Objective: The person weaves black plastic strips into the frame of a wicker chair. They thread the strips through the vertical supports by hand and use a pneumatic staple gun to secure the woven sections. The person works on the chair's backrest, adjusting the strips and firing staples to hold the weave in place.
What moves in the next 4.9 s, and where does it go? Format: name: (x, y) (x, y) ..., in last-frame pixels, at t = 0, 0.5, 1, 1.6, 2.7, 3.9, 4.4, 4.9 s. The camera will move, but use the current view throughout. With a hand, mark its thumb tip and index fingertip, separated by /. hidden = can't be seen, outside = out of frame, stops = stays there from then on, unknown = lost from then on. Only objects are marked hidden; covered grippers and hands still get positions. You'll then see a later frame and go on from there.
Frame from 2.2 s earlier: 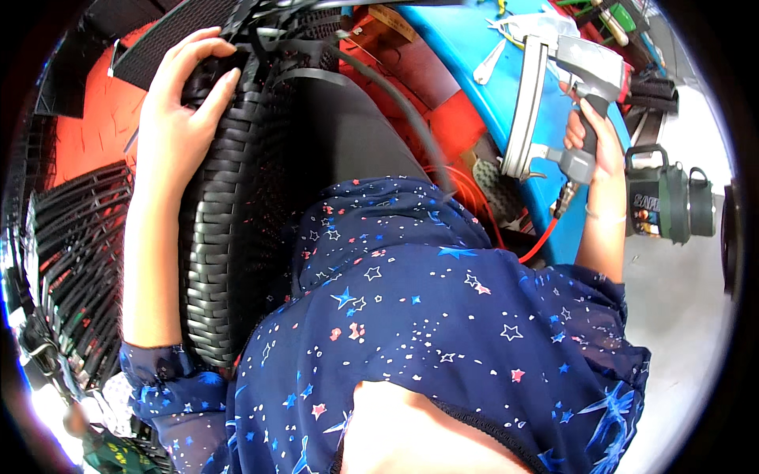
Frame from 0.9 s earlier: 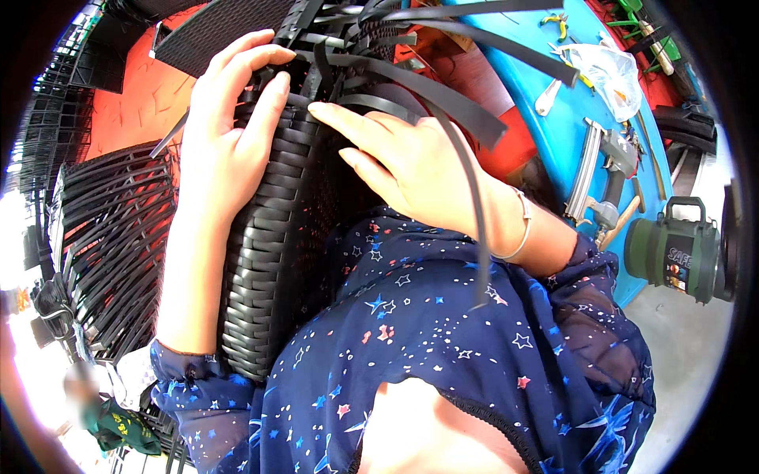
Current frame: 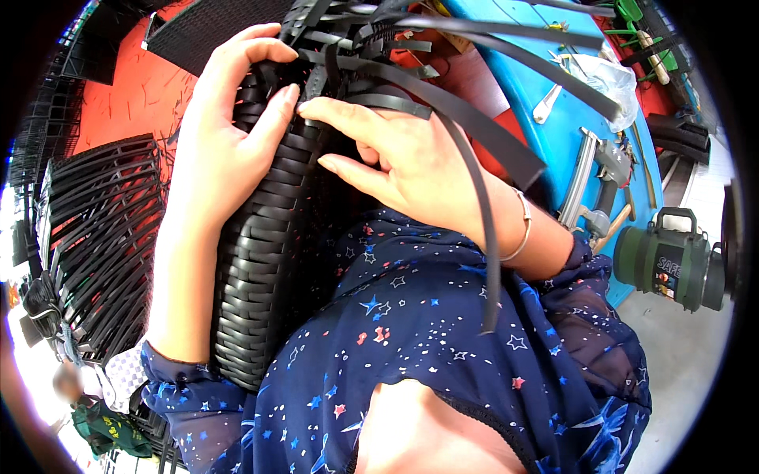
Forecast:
black woven wicker chair panel: (293, 142) (305, 94) (294, 98) (275, 83) (264, 137) (258, 148) (224, 168) (219, 200)
left hand: (287, 89)/(284, 54) (283, 93)/(273, 49) (233, 152)/(85, 72) (253, 295)/(177, 231) (144, 262)/(124, 219) (155, 373)/(151, 343) (225, 188)/(237, 176) (247, 214)/(247, 214)
right hand: (336, 159)/(308, 104) (546, 130)/(549, 111) (484, 61)/(489, 31) outside (400, 96)/(386, 83) (492, 3)/outside (360, 81)/(354, 66) (349, 131)/(353, 93)

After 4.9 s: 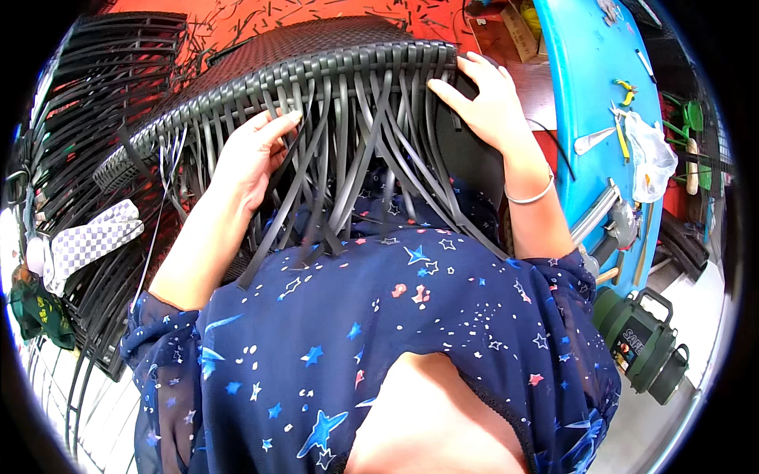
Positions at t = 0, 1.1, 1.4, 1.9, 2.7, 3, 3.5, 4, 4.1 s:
black woven wicker chair panel: (285, 81) (235, 108) (227, 116) (236, 110) (261, 88) (261, 89) (266, 87) stops
left hand: (294, 113)/(292, 113) (262, 155)/(283, 180) (254, 162)/(270, 187) (268, 148)/(271, 127) (299, 135)/(291, 120) (303, 124)/(299, 108) (303, 122)/(291, 113) (314, 117)/(313, 102) (306, 118)/(303, 105)
right hand: (438, 84)/(456, 54) (374, 167)/(353, 152) (323, 133)/(304, 109) (346, 151)/(342, 136) (340, 137)/(323, 125) (344, 141)/(330, 126) (341, 145)/(337, 133) (359, 171)/(360, 166) (368, 176)/(369, 170)

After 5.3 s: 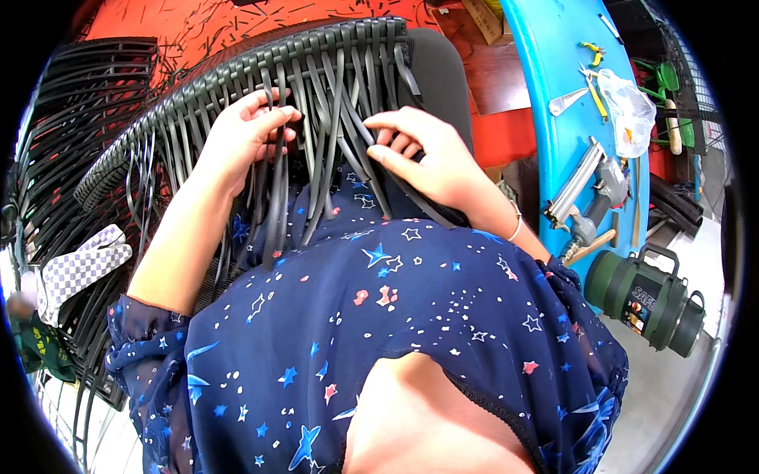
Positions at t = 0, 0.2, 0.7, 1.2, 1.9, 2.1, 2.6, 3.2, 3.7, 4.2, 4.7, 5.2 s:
left hand: (289, 104)/(288, 101) (269, 121)/(264, 95) (327, 92)/(319, 84) (334, 89)/(334, 88) (338, 88)/(345, 86) (337, 94)/(346, 90) (290, 105)/(286, 84) (236, 98)/(249, 93) (237, 93)/(249, 95) (248, 90)/(256, 97) (248, 92)/(253, 92) (265, 83)/(277, 90)
right hand: (376, 154)/(371, 130) (363, 138)/(345, 115) (364, 145)/(359, 121) (428, 85)/(423, 78) (432, 81)/(415, 105) (437, 102)/(417, 124) (411, 107)/(395, 98) (406, 99)/(391, 88) (412, 96)/(395, 88) (395, 96)/(388, 90) (402, 85)/(385, 84) (396, 81)/(375, 87)

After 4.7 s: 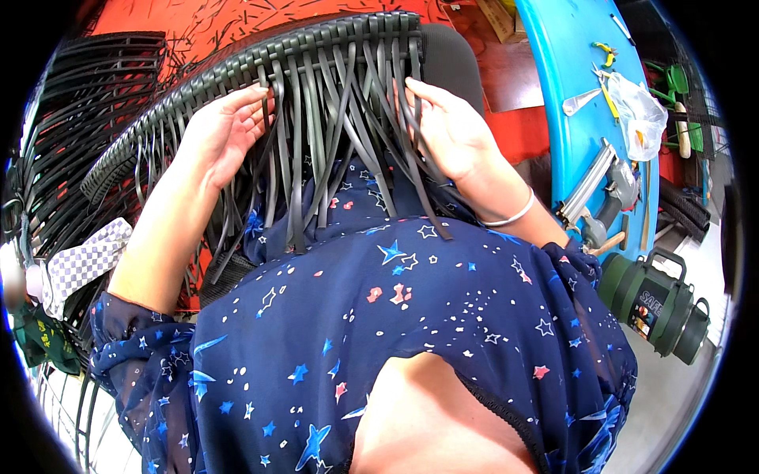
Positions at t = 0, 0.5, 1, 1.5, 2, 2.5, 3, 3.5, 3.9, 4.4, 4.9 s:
black woven wicker chair panel: (247, 71) (245, 71) (247, 70) (246, 71) (243, 75) (241, 77) (224, 90) (208, 103) (181, 116) (184, 111) (190, 105)
left hand: (260, 86)/(265, 87) (277, 77)/(289, 86) (297, 73)/(297, 79) (309, 80)/(329, 86) (336, 102)/(340, 107) (296, 164)/(318, 181) (292, 194)/(324, 200) (292, 209)/(324, 209) (313, 217)/(319, 233) (300, 254)/(307, 238) (118, 214)/(113, 206)
right hand: (416, 82)/(398, 80) (410, 78)/(388, 84) (392, 68)/(375, 74) (365, 67)/(354, 79) (345, 78)/(342, 99) (364, 108)/(348, 114) (376, 119)/(351, 126) (378, 109)/(349, 125) (358, 95)/(319, 125) (324, 94)/(315, 112) (339, 98)/(352, 130)

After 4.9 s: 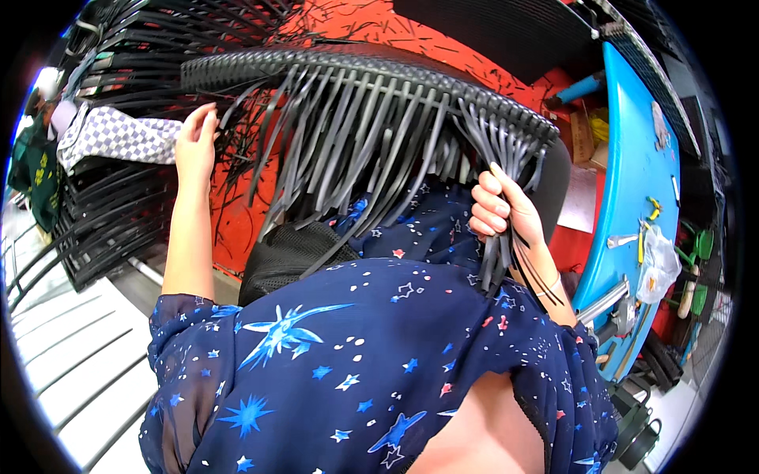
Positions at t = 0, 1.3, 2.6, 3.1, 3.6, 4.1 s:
black woven wicker chair panel: (379, 81) (520, 31) (515, 75) (498, 93) (526, 99) (528, 106)
left hand: (212, 117)/(210, 106) outside (456, 89)/(420, 28) (472, 128)/(445, 53) (521, 79)/(533, 16) (481, 112)/(520, 107)

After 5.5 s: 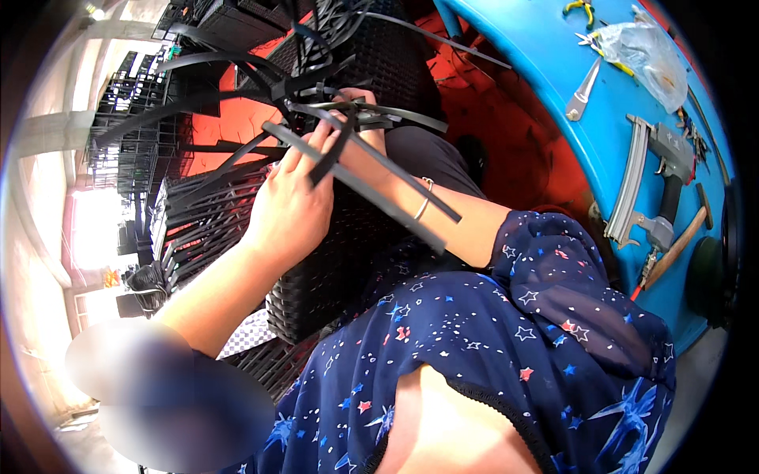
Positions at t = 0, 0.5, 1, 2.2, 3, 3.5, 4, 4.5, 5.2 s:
black woven wicker chair panel: (338, 178) (337, 171) (326, 159) (293, 144) (271, 160) (263, 169) (250, 181) (249, 184) (246, 195)
left hand: (321, 183)/(330, 136) (305, 156)/(303, 120) (292, 124)/(301, 89) (269, 72)/(271, 44) (258, 76)/(265, 50) (246, 102)/(250, 74) (233, 147)/(242, 139) (246, 151)/(242, 152) (243, 163)/(233, 163)
right hand: (334, 115)/(338, 99) (342, 109)/(332, 109) (338, 113)/(330, 116) (322, 122)/(317, 122) (292, 150)/(304, 108) (301, 161)/(321, 117) (285, 158)/(273, 140) (285, 167)/(278, 143) (281, 183)/(258, 165)

